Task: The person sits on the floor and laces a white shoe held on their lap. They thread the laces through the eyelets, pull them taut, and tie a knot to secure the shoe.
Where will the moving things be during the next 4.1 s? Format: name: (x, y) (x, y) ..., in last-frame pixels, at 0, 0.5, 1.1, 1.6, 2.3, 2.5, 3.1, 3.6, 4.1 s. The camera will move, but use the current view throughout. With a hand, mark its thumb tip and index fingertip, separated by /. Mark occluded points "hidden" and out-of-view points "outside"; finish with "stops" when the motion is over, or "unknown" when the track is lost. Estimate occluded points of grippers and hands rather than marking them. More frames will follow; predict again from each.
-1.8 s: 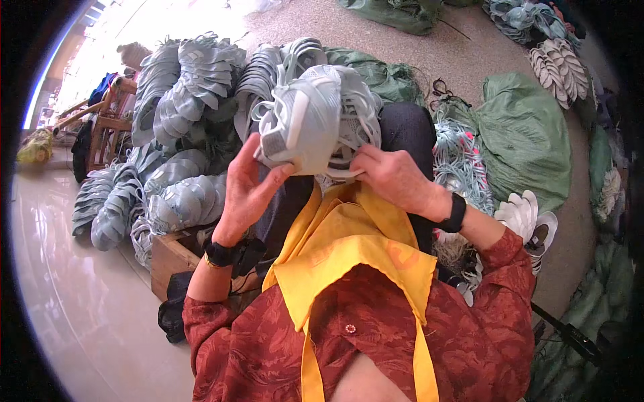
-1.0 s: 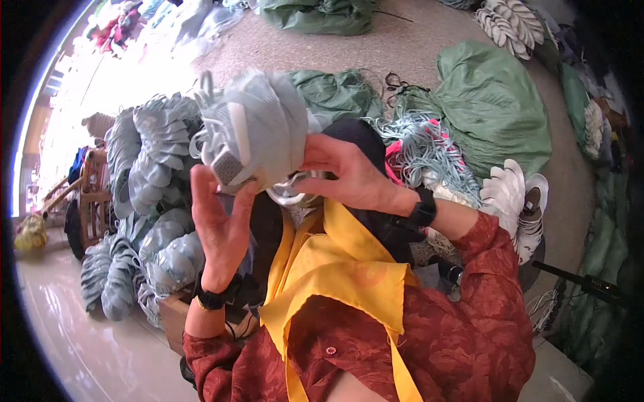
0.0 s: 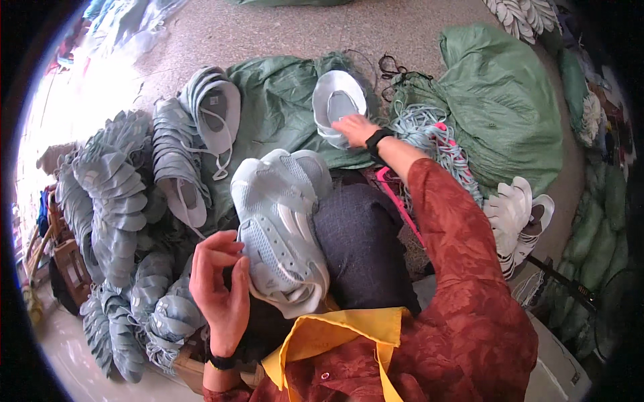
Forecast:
pale blue flat shoelace: hidden hidden (411, 131) (433, 157) (366, 298) (363, 269) (315, 301) (314, 242) (327, 237)
left hand: (243, 261)/(235, 265) (238, 256)/(231, 263) (240, 254)/(233, 261) (241, 250)/(236, 256) (318, 319)/(312, 318) (278, 321)/(272, 322) (298, 296)/(288, 297) (258, 263)/(251, 257) (278, 270)/(268, 268)
right hand: (345, 132)/(335, 127) (327, 134)/(323, 127) (399, 140)/(401, 142) (433, 145)/(431, 147) (417, 271)/(414, 273) (461, 208)/(461, 208) (330, 298)/(319, 286) (321, 248)/(320, 233) (334, 245)/(334, 240)

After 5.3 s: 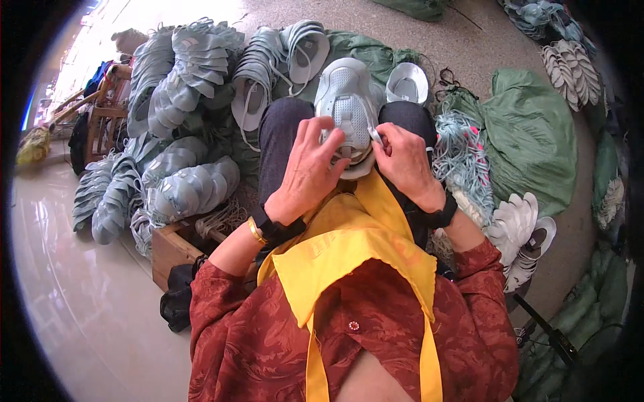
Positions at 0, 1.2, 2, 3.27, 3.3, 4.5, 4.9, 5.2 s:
pale blue flat shoelace: (375, 136) (375, 138) (378, 102) (359, 98) stops
left hand: (343, 159)/(342, 138) (344, 173)/(359, 158) (338, 108)/(330, 101) (348, 101)/(334, 97) stops
right hand: (376, 141)/(382, 135) (377, 143)/(380, 139) (383, 106)/(379, 105) (369, 97)/(371, 96) (369, 98)/(371, 96) (364, 96)/(365, 96) stops

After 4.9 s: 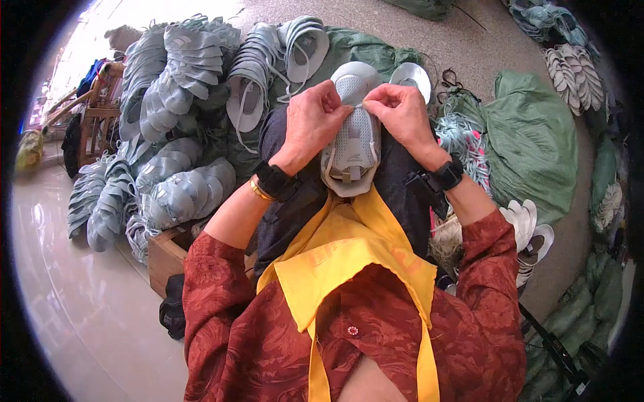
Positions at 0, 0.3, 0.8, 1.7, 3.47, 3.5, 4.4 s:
left hand: (349, 109)/(334, 106) (349, 109)/(335, 107) (350, 109)/(335, 106) (341, 109)/(339, 104) (289, 119)/(284, 112) (289, 120)/(284, 113) (92, 194)/(93, 196)
right hand: (366, 102)/(366, 102) (363, 106)/(365, 106) (367, 103)/(368, 102) (359, 104)/(360, 102) (398, 122)/(398, 119) (402, 122)/(401, 119) (515, 167)/(511, 162)

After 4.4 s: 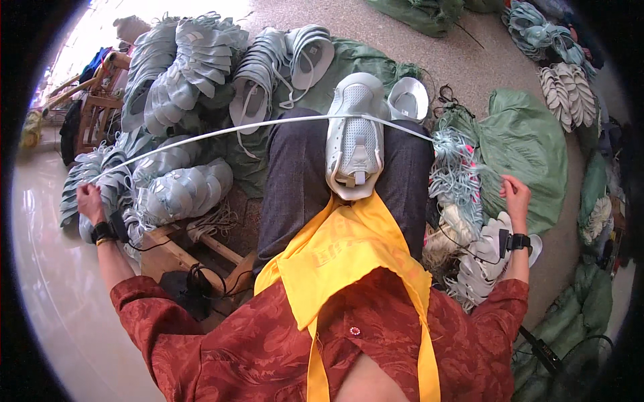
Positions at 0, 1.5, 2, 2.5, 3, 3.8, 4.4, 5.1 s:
left hand: (87, 183)/(88, 185) (95, 133)/(98, 133) (310, 152)/(306, 154) (329, 115)/(324, 114) (332, 117)/(328, 116) (336, 114)/(331, 113) stops
right hand: (505, 180)/(502, 175) (538, 170)/(534, 167) (400, 143)/(395, 137) (381, 110)/(376, 104) unknown

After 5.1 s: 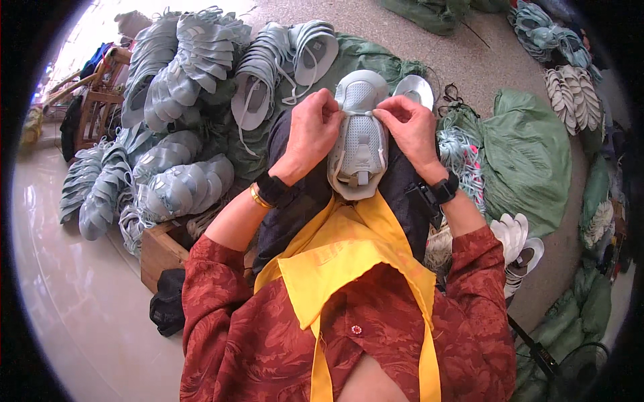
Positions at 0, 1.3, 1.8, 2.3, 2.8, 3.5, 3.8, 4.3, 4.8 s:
pale blue flat shoelace: (359, 114) (367, 118) (362, 117) (356, 115) (349, 116) (350, 116) (351, 116) (345, 116) (343, 111)
left hand: (341, 112)/(333, 109) (371, 127)/(347, 110) (364, 130)/(342, 114) (341, 125)/(334, 113) (339, 126)/(340, 114) (339, 126)/(342, 114) (339, 126)/(342, 116) (339, 123)/(338, 115) (337, 110)/(334, 107)
right hand: (376, 110)/(381, 108) (385, 123)/(386, 117) (381, 125)/(380, 121) (367, 140)/(371, 133) (353, 126)/(354, 118) (354, 118)/(358, 119) (354, 124)/(353, 120) (344, 120)/(351, 118) (346, 123)/(355, 116)

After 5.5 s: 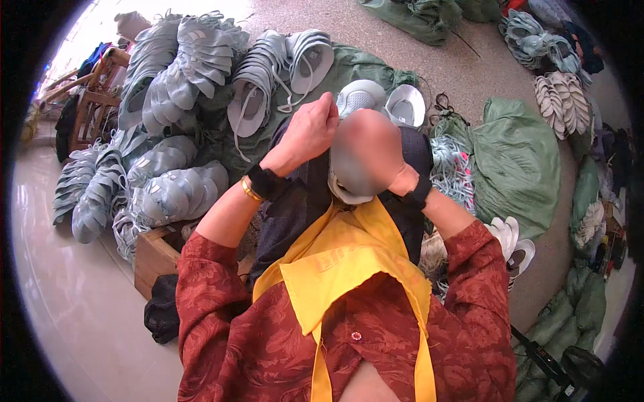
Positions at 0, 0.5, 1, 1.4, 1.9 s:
pale blue-white mesh shoe upper: (354, 142) (356, 142) (367, 147) stops
pale blue flat shoelace: (338, 116) (355, 123) (399, 159) (398, 126) (392, 113)
left hand: (334, 115)/(331, 111) (341, 131)/(339, 122) (375, 159)/(377, 151) (384, 136)/(381, 135) (388, 125)/(388, 127)
right hand: (346, 129)/(354, 125) (365, 139)/(368, 135) (412, 187)/(416, 185) (428, 120)/(423, 112) (409, 100)/(395, 102)

